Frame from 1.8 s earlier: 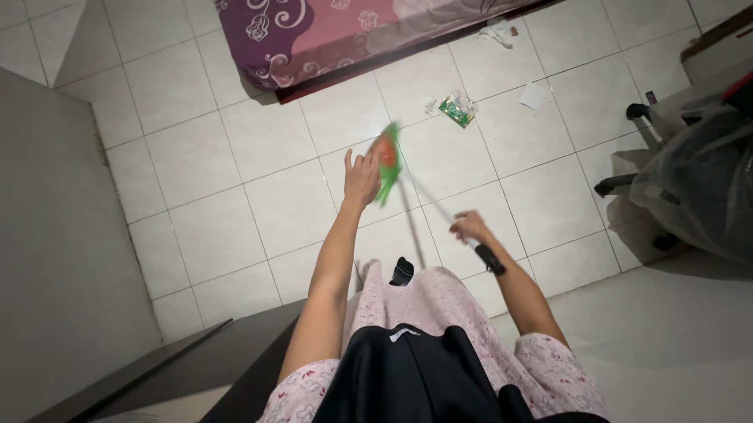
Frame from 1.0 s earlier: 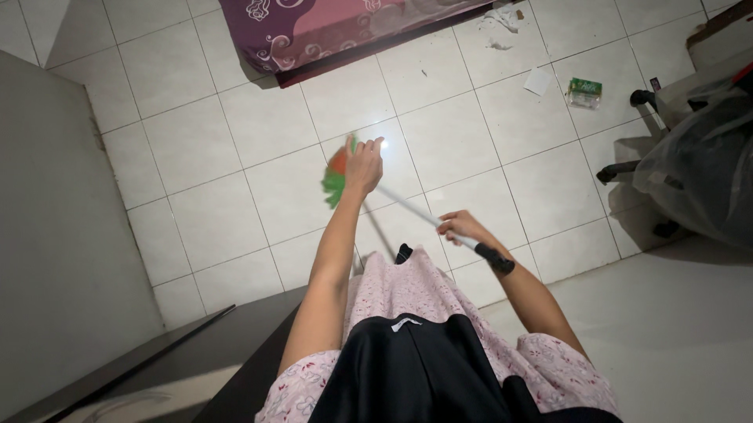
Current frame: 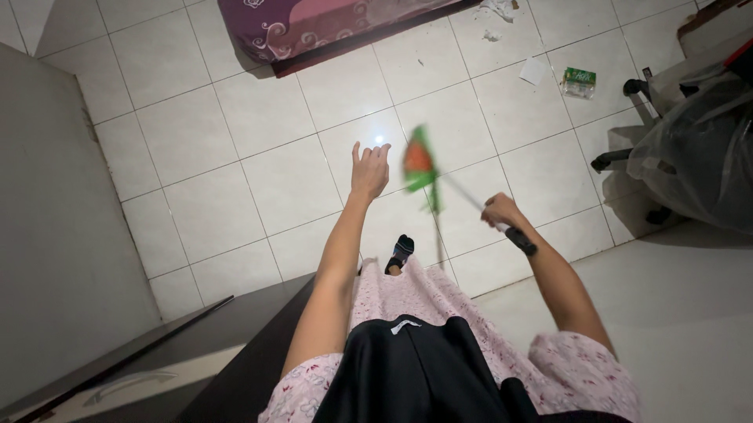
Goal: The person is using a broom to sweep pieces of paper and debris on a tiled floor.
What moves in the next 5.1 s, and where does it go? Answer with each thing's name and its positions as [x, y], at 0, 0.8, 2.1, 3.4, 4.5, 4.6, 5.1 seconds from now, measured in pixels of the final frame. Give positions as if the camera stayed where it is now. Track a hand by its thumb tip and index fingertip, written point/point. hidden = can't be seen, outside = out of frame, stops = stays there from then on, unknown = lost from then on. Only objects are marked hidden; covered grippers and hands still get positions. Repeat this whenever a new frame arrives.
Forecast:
green and orange broom with white handle: [459, 190] [357, 221] [356, 150] [369, 65] [378, 36] [377, 45] [450, 21]
left hand: [382, 164]/[387, 146] [346, 161]/[348, 146] [291, 151]/[289, 134] [271, 80]/[272, 63] [358, 29]/[360, 13] [365, 25]/[367, 9] [393, 29]/[397, 11]
right hand: [483, 217]/[485, 212] [393, 235]/[390, 224] [391, 163]/[387, 159] [372, 106]/[377, 104] [397, 53]/[391, 56] [393, 52]/[386, 54] [473, 39]/[470, 41]

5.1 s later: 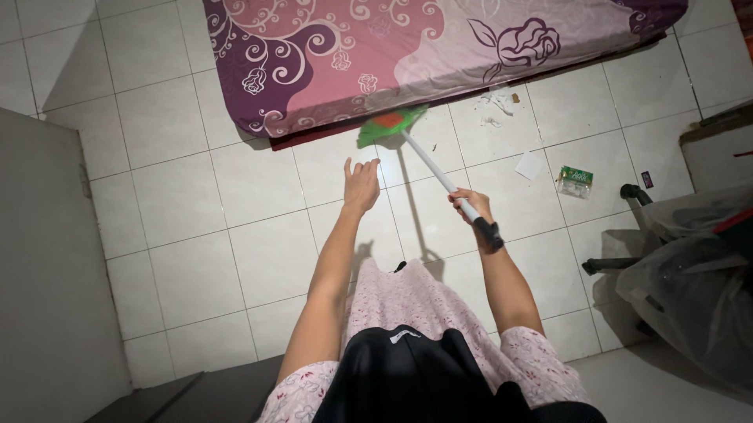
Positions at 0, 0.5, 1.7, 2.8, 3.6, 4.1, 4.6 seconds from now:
green and orange broom with white handle: [433, 167] [411, 180] [518, 169] [505, 166] [525, 182] [497, 238] [511, 214]
left hand: [372, 179]/[377, 163] [389, 177]/[396, 160] [404, 181]/[412, 166] [412, 179]/[421, 164] [432, 180]/[444, 168] [458, 181]/[472, 167] [464, 175]/[477, 163]
right hand: [453, 192]/[452, 186] [440, 205]/[437, 197] [506, 200]/[514, 191] [497, 209]/[504, 199] [514, 232]/[522, 219] [523, 264]/[520, 257] [514, 261]/[520, 247]

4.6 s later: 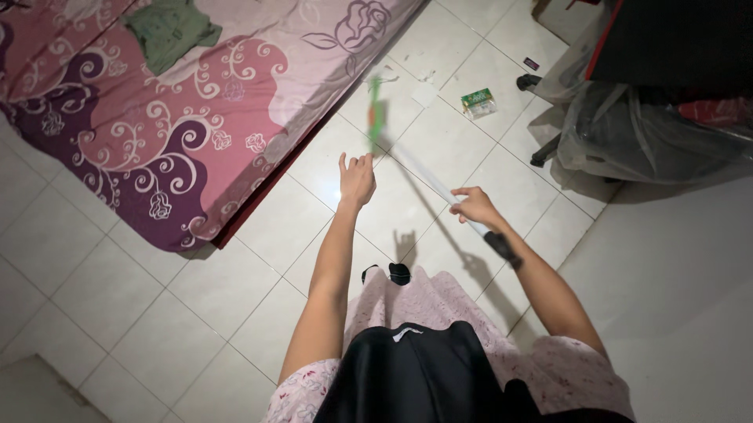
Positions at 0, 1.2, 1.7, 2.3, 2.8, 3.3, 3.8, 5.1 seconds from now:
green and orange broom with white handle: [426, 175] [477, 249] [463, 184] [476, 209] [582, 253] [536, 178] [556, 162] [515, 94]
green and clear plastic wrapper: [478, 103] [478, 103] [478, 103] [478, 103] [478, 103] [478, 103] [528, 40] [513, 8]
left hand: [366, 172]/[370, 155] [403, 181]/[413, 166] [404, 183]/[414, 168] [449, 187]/[461, 174] [497, 179]/[510, 166] [502, 169]/[512, 154] [505, 129]/[514, 115] [474, 74]/[480, 60]
right hand: [453, 210]/[453, 195] [459, 275]/[461, 276] [460, 240]/[467, 228] [470, 249]/[474, 243] [562, 280]/[560, 281] [538, 211]/[539, 202] [549, 190]/[549, 185] [507, 123]/[508, 121]

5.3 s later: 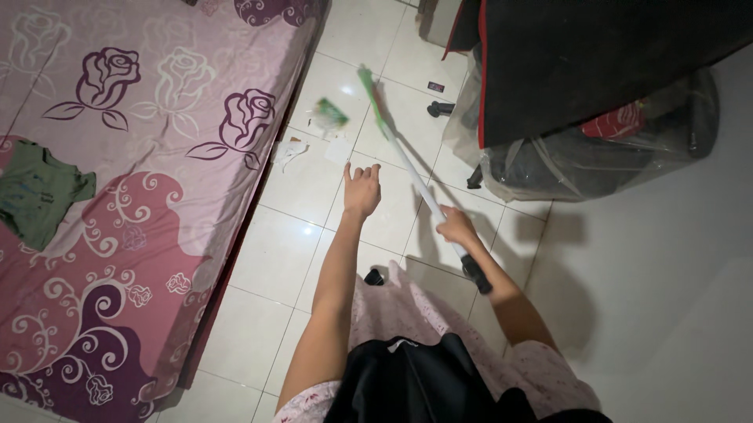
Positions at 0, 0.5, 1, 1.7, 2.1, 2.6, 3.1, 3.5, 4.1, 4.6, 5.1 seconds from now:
green and orange broom with white handle: [414, 174] [411, 172] [446, 111] [427, 97] [430, 93] [414, 125] [408, 172] [411, 142] [418, 249] [405, 149] [432, 210]
green and clear plastic wrapper: [328, 118] [315, 113] [315, 113] [315, 113] [315, 113] [315, 113] [315, 113] [315, 113] [315, 113] [380, 96] [382, 64]
square white paper: [338, 150] [338, 150] [338, 150] [338, 150] [338, 150] [338, 150] [338, 150] [338, 150] [338, 150] [351, 140] [373, 129]
left hand: [372, 182]/[376, 166] [363, 185]/[365, 167] [363, 154]/[362, 134] [371, 129]/[370, 111] [361, 134]/[359, 116] [350, 181]/[347, 163] [356, 213]/[351, 196] [362, 212]/[356, 194] [381, 224]/[371, 211] [377, 236]/[365, 227] [384, 234]/[371, 224]
right hand: [443, 229]/[439, 214] [423, 210]/[424, 195] [434, 145]/[438, 142] [418, 134]/[423, 135] [442, 141]/[441, 124] [439, 173]/[434, 154] [417, 195]/[416, 192] [442, 188]/[442, 187] [454, 240]/[439, 233] [441, 175]/[429, 158] [470, 205]/[456, 200]

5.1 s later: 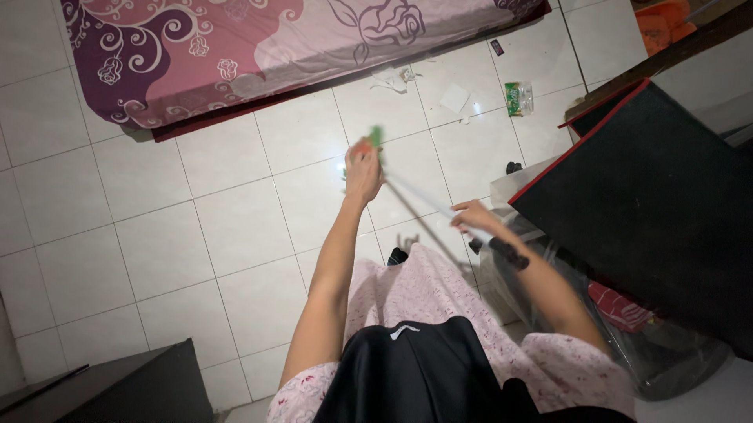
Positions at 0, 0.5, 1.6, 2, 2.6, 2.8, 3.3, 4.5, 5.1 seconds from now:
green and orange broom with white handle: [426, 200] [451, 164] [386, 194] [400, 175] [345, 135] [311, 145] [401, 107] [457, 72] [483, 66]
square white paper: [454, 98] [484, 93] [485, 86] stops
crumpled white paper scrap: [389, 81] [389, 81] [389, 81] [389, 81] [389, 81] [389, 81] hidden [483, 40] [476, 52]
left hand: [378, 166]/[378, 150] [378, 166]/[381, 150] [365, 156]/[365, 141] [347, 161]/[346, 147] [309, 106]/[307, 84] [299, 106]/[295, 85] [320, 96]/[318, 75] [424, 48]/[428, 25] [407, 59]/[409, 38]
right hand: [453, 224]/[449, 213] [464, 205]/[466, 187] [407, 215]/[405, 201] [420, 199]/[423, 188] [362, 149]/[361, 144] [327, 154]/[328, 150] [408, 133]/[411, 125] [470, 87]/[464, 86] [489, 87]/[489, 85]

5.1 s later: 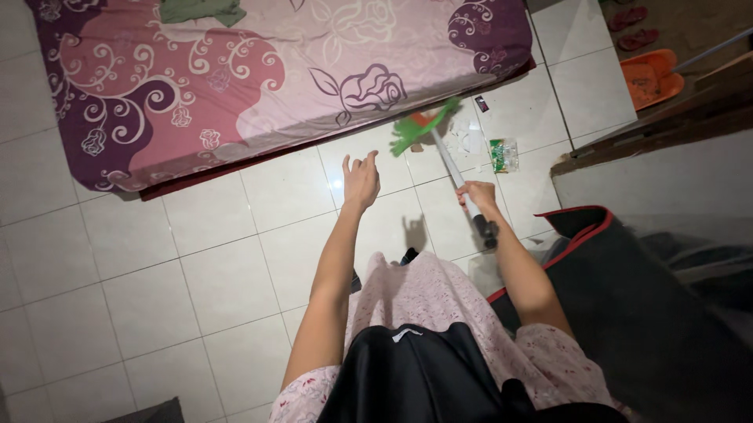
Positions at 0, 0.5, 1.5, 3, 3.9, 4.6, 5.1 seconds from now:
green and orange broom with white handle: [453, 168] [327, 218] [414, 198] [521, 138] [480, 196] [446, 242] [479, 216]
square white paper: [472, 142] [472, 142] [472, 142] [548, 103] [582, 112] stops
crumpled white paper scrap: [458, 137] [458, 137] [458, 137] [549, 105] [584, 96] stops
left hand: [373, 173]/[375, 153] [313, 182]/[313, 160] [382, 162]/[386, 142] [432, 156]/[438, 135] [428, 164]/[437, 145] [413, 197]/[423, 179] [385, 220]/[395, 203]
right hand: [459, 190]/[460, 186] [342, 230]/[340, 230] [438, 220]/[436, 213] [514, 159]/[515, 157] [499, 215]/[496, 217] [466, 268]/[466, 257] [463, 255]/[467, 252]

